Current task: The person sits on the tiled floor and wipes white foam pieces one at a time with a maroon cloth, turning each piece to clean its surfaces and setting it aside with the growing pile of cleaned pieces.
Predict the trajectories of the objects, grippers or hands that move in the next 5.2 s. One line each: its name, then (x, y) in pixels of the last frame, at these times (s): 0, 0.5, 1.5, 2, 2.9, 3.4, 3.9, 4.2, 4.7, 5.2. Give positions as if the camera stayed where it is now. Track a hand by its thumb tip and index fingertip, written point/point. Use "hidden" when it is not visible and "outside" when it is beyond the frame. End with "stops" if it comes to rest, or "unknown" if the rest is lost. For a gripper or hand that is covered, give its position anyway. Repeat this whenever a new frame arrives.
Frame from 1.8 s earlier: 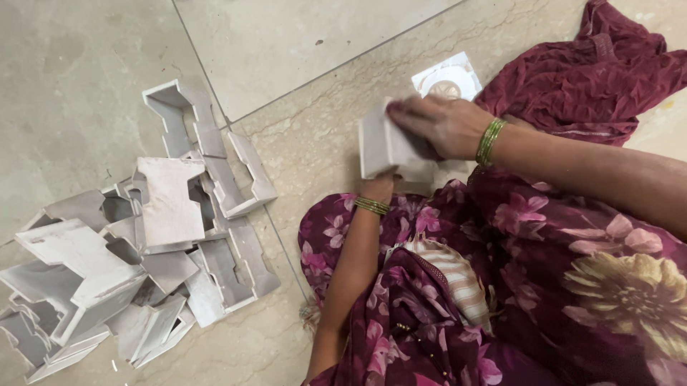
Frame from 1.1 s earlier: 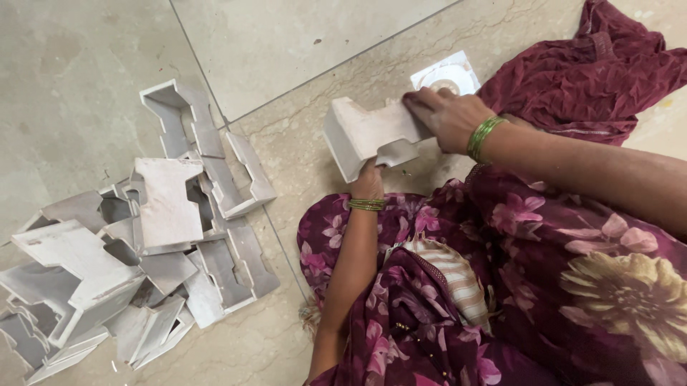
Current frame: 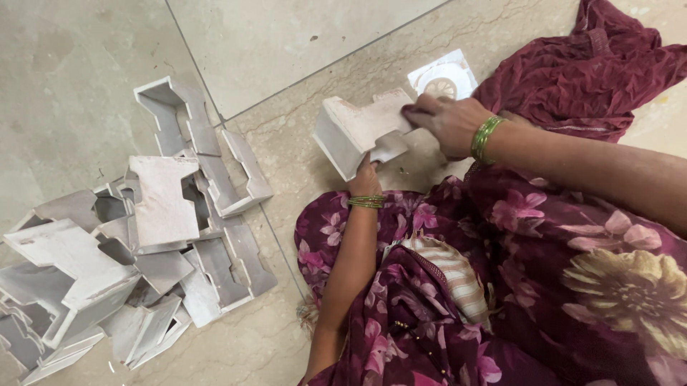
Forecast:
white notched foam holder: (365, 132) (357, 133) (364, 134) (355, 132) (359, 123) (396, 124) (394, 129) (384, 135) (387, 137) (406, 155)
left hand: (370, 143)/(362, 133) (357, 142)/(359, 136) (362, 148)/(378, 133) (352, 145)/(364, 129) (347, 143)/(356, 130) (369, 143)/(389, 140) (370, 145)/(386, 139) (362, 149)/(374, 141) (360, 147)/(373, 137) (363, 145)/(403, 136)
right hand: (436, 140)/(403, 113) (430, 126)/(400, 110) (414, 109)/(384, 94) (429, 122)/(394, 110) (431, 133)/(409, 111) (409, 143)/(391, 137) (414, 146)/(394, 137) (431, 145)/(417, 137) (442, 134)/(425, 119) (426, 163)/(407, 150)

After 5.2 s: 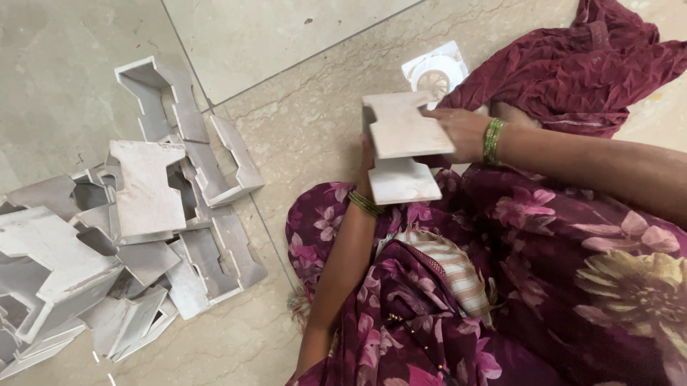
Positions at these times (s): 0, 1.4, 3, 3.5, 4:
white notched foam holder: (406, 145) (425, 114) (364, 113) (376, 117) (376, 117)
maroon cloth: (569, 73) (586, 65) (552, 119) (590, 111) (621, 105)
left hand: (362, 133)/(402, 126) (388, 138)/(409, 138) (360, 137)/(352, 132) (430, 153)/(417, 143) (496, 187)/(489, 169)
right hand: (425, 153)/(407, 139) (430, 130)/(406, 121) (504, 45)/(477, 25) unknown

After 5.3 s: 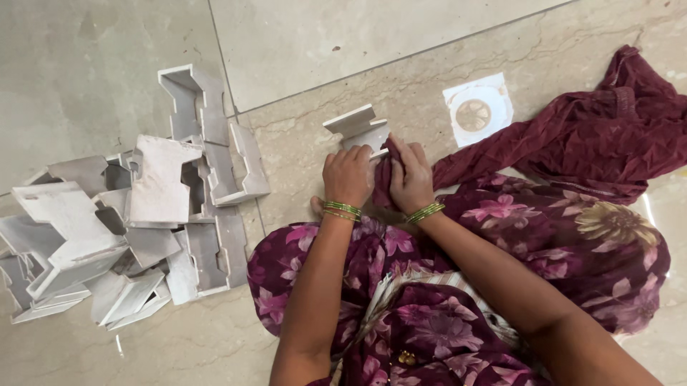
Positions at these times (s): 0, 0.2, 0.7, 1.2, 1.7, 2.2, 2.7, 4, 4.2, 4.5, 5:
maroon cloth: (593, 137) (595, 135) (594, 137) (592, 139) (592, 137) (593, 138) (596, 137) (580, 126) (572, 119) (570, 121) (572, 128)
right hand: (398, 161)/(394, 135) (393, 158)/(387, 134) (393, 159)/(390, 136) (395, 160)/(390, 138) (395, 162)/(390, 138) (395, 162)/(391, 137) (393, 161)/(387, 138) (378, 121)/(373, 103) (382, 109)/(378, 90) (384, 111)/(382, 96) (394, 116)/(390, 101)

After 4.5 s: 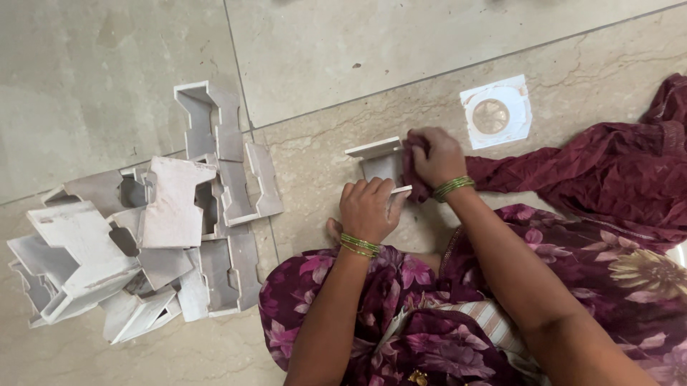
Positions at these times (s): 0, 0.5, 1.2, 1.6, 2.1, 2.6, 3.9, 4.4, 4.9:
white notched foam holder: (378, 167) (380, 166) (382, 166) (378, 162) (380, 160) (391, 169) (393, 180) (388, 189) (389, 192)
maroon cloth: (612, 173) (612, 175) (615, 174) (626, 176) (627, 179) (626, 178) (654, 186) (643, 176) (628, 178)
left hand: (407, 193)/(390, 190) (407, 192)/(390, 191) (407, 191)/(391, 190) (407, 184)/(394, 181) (410, 183)/(394, 183) (416, 197)/(398, 192) (382, 191)/(346, 146) (384, 174)/(380, 154) (386, 174)/(383, 165)
right hand: (415, 143)/(413, 128) (423, 145)/(419, 130) (428, 155)/(424, 151) (420, 193)/(410, 178) (427, 191)/(422, 168) (433, 170)/(421, 160) (511, 159)/(498, 131) (428, 175)/(412, 158) (430, 169)/(421, 149)

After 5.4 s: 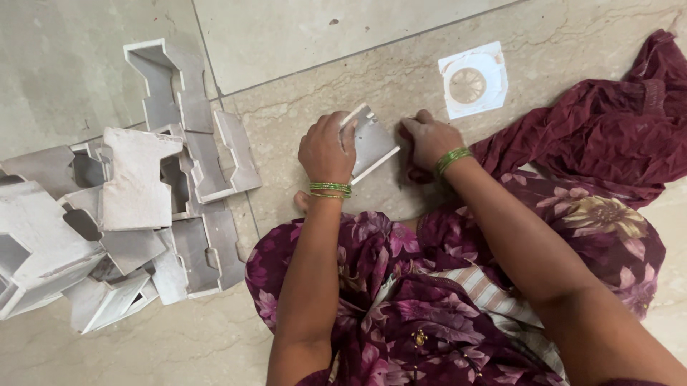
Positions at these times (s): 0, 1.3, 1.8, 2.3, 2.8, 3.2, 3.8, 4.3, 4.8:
white notched foam holder: (367, 145) (373, 154) (371, 154) (374, 153) (373, 143) (356, 123) (355, 114) stops
maroon cloth: (603, 132) (600, 131) (599, 132) (600, 130) (614, 126) (631, 134) (647, 140) (639, 146) (635, 128)
left hand: (353, 123)/(348, 118) (370, 132)/(364, 123) (369, 131)/(364, 122) (370, 129)/(364, 121) (360, 123)/(355, 112) (342, 128)/(299, 108) (428, 207)/(418, 191) (408, 202)/(386, 203) (408, 196)/(391, 200)
right hand: (411, 140)/(404, 124) (416, 141)/(405, 110) (396, 134)/(385, 117) (401, 139)/(390, 123) (403, 136)/(388, 123) (446, 122)/(435, 99) (457, 138)/(444, 116) (429, 150)/(417, 126) (423, 127)/(430, 93)

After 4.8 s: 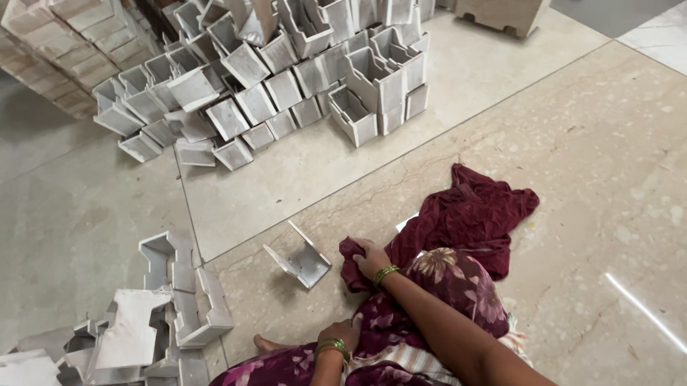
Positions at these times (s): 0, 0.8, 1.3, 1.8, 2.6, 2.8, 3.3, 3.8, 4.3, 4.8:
maroon cloth: (468, 217) (466, 212) (464, 214) (451, 212) (440, 213) stops
left hand: (361, 312)/(353, 326) (365, 308)/(361, 320) (355, 298)/(346, 302) (328, 256)/(293, 233) (289, 264)/(271, 242) (287, 263)/(271, 242) (286, 260)/(273, 240) (289, 259)/(274, 237) stops
right hand: (349, 253)/(346, 231) (347, 253)/(357, 230) (324, 210)/(328, 199) (336, 203)/(338, 187) (322, 242)/(315, 232) (320, 244)/(318, 239) (322, 247)/(321, 243) (323, 245)/(321, 241) stops

